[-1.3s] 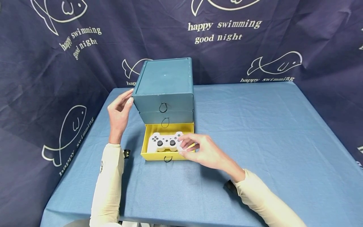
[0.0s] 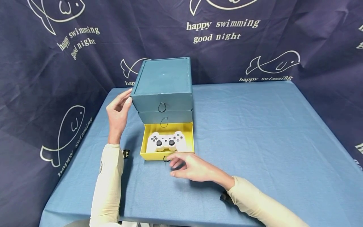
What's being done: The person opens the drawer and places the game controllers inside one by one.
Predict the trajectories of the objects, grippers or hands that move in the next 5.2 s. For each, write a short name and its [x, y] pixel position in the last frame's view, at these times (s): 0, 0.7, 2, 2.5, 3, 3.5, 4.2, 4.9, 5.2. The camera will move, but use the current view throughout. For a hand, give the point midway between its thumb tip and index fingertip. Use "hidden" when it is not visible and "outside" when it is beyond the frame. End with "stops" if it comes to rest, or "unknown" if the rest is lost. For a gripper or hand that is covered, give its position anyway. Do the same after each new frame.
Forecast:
yellow drawer: [167, 148] [167, 148] [166, 142] [167, 139] [167, 134] [168, 132] [168, 130] stops
white game controller: [166, 141] [166, 141] [166, 135] [166, 132] [166, 128] [167, 127] hidden hidden hidden
right hand: [171, 168] [169, 168] [167, 161] [167, 157] [167, 151] [168, 145] [167, 141] [168, 137] [168, 135]

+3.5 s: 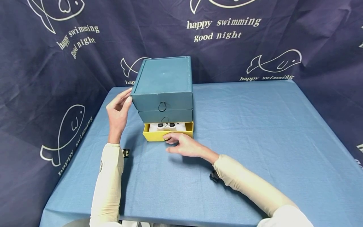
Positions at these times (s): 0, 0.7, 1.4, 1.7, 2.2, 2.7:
right hand: [168, 145] [168, 141] [168, 136] stops

